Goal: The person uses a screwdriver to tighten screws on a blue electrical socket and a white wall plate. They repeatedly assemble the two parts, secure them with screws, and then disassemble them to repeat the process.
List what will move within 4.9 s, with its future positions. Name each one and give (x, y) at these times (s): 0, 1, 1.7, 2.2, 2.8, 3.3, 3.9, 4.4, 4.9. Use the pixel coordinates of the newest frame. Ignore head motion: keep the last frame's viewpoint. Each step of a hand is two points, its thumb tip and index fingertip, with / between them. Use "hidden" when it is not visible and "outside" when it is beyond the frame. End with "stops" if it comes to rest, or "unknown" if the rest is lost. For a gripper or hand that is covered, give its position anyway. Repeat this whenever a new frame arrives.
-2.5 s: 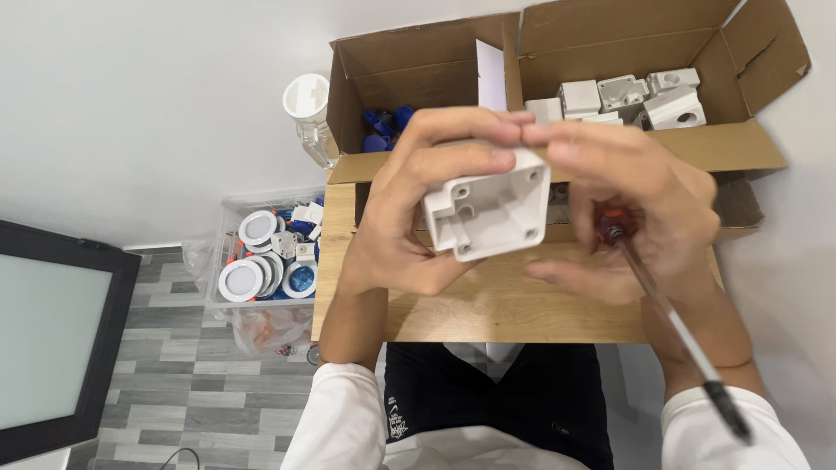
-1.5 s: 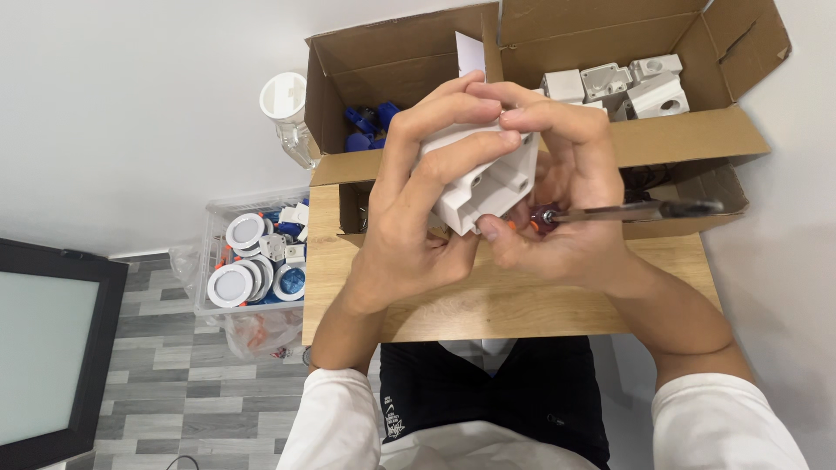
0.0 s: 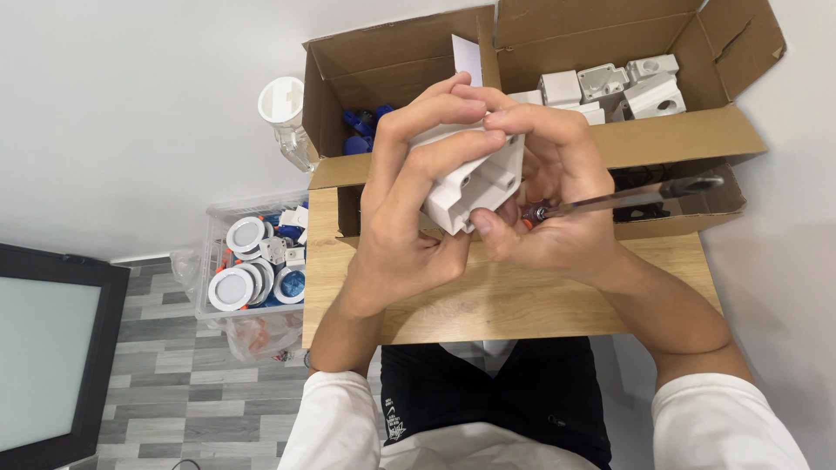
white plastic socket housing: (473, 178) (473, 180) (472, 176) (471, 171) (476, 140) (520, 79) (555, 93) (567, 87) hidden
orange-handled screwdriver: (604, 202) (608, 196) (615, 196) (605, 187) (621, 107) (602, 73) (556, 67) (574, 64) (463, 199)
left hand: (486, 187)/(494, 136) (478, 186)/(495, 141) (494, 192)/(493, 137) (474, 179)/(491, 128) (499, 160)/(481, 99) (502, 144)/(472, 98) (500, 143)/(481, 105) (537, 180)/(527, 148) (512, 386)/(520, 360)
right hand: (472, 216)/(498, 125) (472, 204)/(497, 134) (468, 220)/(500, 128) (471, 212)/(494, 121) (542, 123)/(510, 59) (542, 90)/(541, 32) (586, 83)/(574, 102) (589, 78)/(580, 88) (490, 211)/(470, 189)

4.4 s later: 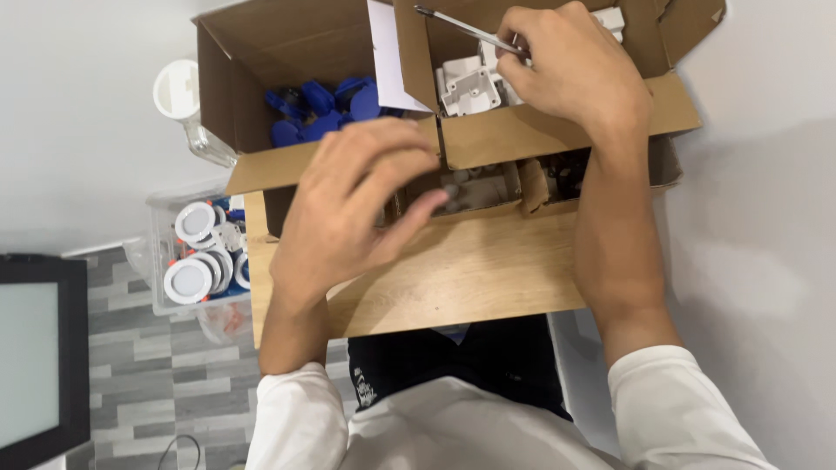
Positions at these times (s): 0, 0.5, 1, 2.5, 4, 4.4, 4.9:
orange-handled screwdriver: (496, 42) (400, 201) (402, 252) (453, 257) (472, 264) stops
blue and white socket assembly: hidden hidden hidden (216, 299) (391, 344) stops
left hand: (450, 194)/(432, 163) (442, 397)/(449, 371) (256, 350)/(245, 338) (221, 294)/(204, 297) (401, 348)/(401, 334) (412, 347)/(403, 334) (396, 355)/(397, 331)
right hand: (518, 53)/(511, 62) (415, 215)/(396, 189) (399, 258)/(386, 250) (450, 263)/(443, 258) (401, 351)/(407, 310) stops

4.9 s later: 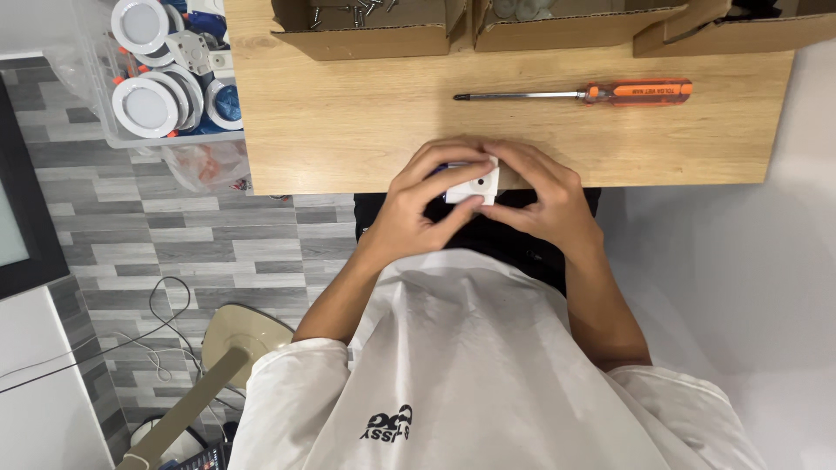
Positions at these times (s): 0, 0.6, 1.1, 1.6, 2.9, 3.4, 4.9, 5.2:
orange-handled screwdriver: (577, 94) (577, 94) (577, 94) (577, 94) (577, 94) (590, 105) (580, 186) (580, 185)
blue and white socket assembly: (470, 181) (469, 180) (468, 181) (471, 181) (484, 193) (417, 126) (434, 143) (434, 144)
left hand: (485, 197)/(495, 164) (484, 199)/(474, 190) (485, 200)/(460, 185) (493, 192)/(500, 171) (463, 204)/(494, 216) (403, 177)/(442, 121) (464, 169)/(445, 120) (463, 169)/(446, 121)
right hand: (473, 202)/(490, 146) (471, 199)/(488, 145) (473, 201)/(488, 146) (473, 200)/(489, 147) (619, 110)/(659, 72) (618, 119)/(644, 98) (659, 187)/(638, 177) (637, 189)/(637, 179)

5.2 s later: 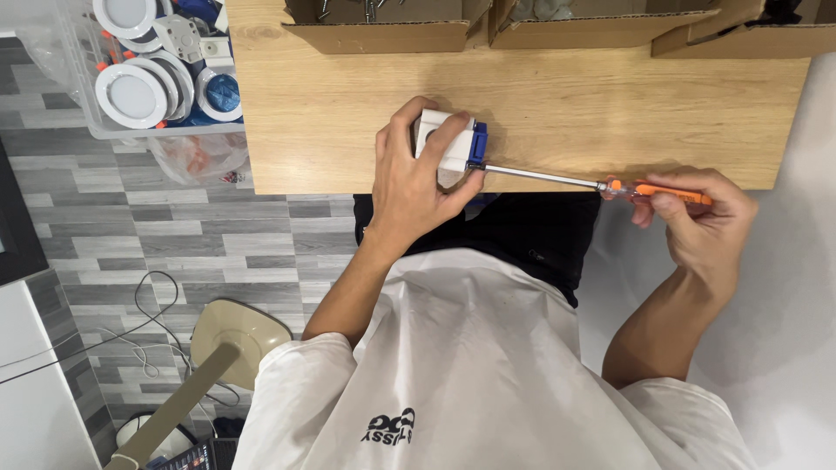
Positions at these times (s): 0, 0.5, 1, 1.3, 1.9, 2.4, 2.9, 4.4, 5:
right hand: (654, 191)/(654, 181) (684, 189)/(672, 145) (648, 203)/(671, 187) (673, 176)/(655, 174) (671, 172)/(649, 167) (638, 206)/(669, 179) (651, 205)/(675, 192) (644, 225)/(669, 176) (649, 211)/(681, 195)

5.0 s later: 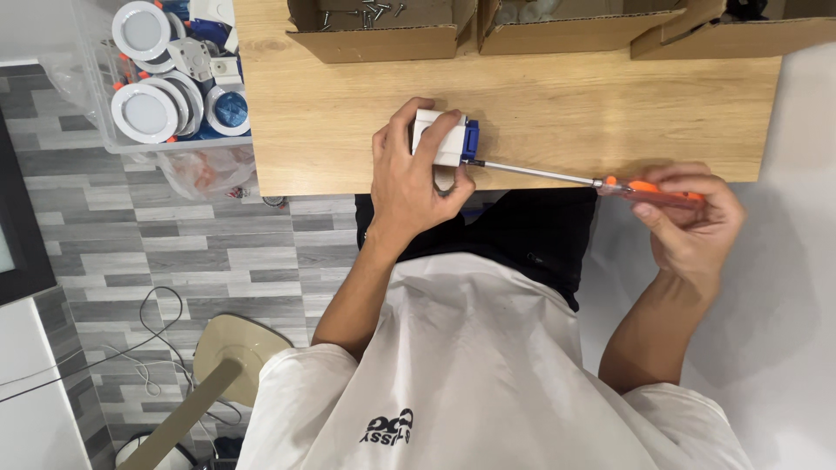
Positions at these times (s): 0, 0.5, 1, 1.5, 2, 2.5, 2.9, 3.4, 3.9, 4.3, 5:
orange-handled screwdriver: (592, 181) (590, 184) (606, 191) (569, 224) (582, 212) (612, 181) (623, 188) (626, 160) (619, 148) (613, 148) (609, 150)
blue and white socket assembly: (445, 138) (446, 138) (450, 144) (452, 143) (452, 143) (452, 143) (452, 143) (452, 144) (459, 148) stops
small metal screw: (470, 161) (470, 161) (482, 149) (480, 231) hidden hidden hidden hidden hidden hidden hidden
left hand: (459, 169)/(457, 118) (459, 171)/(459, 117) (456, 197)/(448, 152) (467, 228)/(488, 204) (408, 230)/(420, 217) outside (455, 123)/(447, 84) (487, 177)/(464, 116) (492, 185)/(461, 146) (497, 179)/(485, 124) (493, 172)/(486, 128)
right hand: (636, 207)/(665, 190) (629, 207)/(650, 199) (636, 221)/(658, 231) (595, 254)/(615, 257) (611, 244)/(624, 245) (636, 218)/(650, 211) (683, 203)/(669, 196) (686, 184)/(687, 173) (686, 166)/(687, 156) (683, 160)/(683, 150) (681, 154)/(681, 150)

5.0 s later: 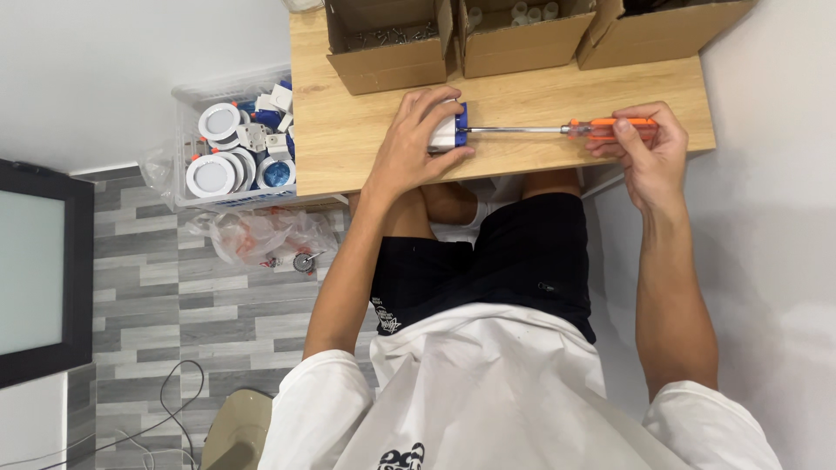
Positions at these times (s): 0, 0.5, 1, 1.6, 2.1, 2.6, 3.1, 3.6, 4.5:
left hand: (474, 149)/(463, 113) (474, 148)/(464, 111) (474, 150)/(462, 113) (474, 147)/(461, 110) (473, 144)/(458, 110) (469, 141)/(457, 111) (454, 134)/(461, 108) stops
right hand: (617, 119)/(619, 120) (607, 120)/(605, 124) (597, 140)/(607, 118) (599, 132)/(611, 104) (601, 127)/(611, 107) (607, 124)/(609, 113) (608, 125)/(611, 121) (610, 121)/(606, 127) (607, 141)/(619, 125)

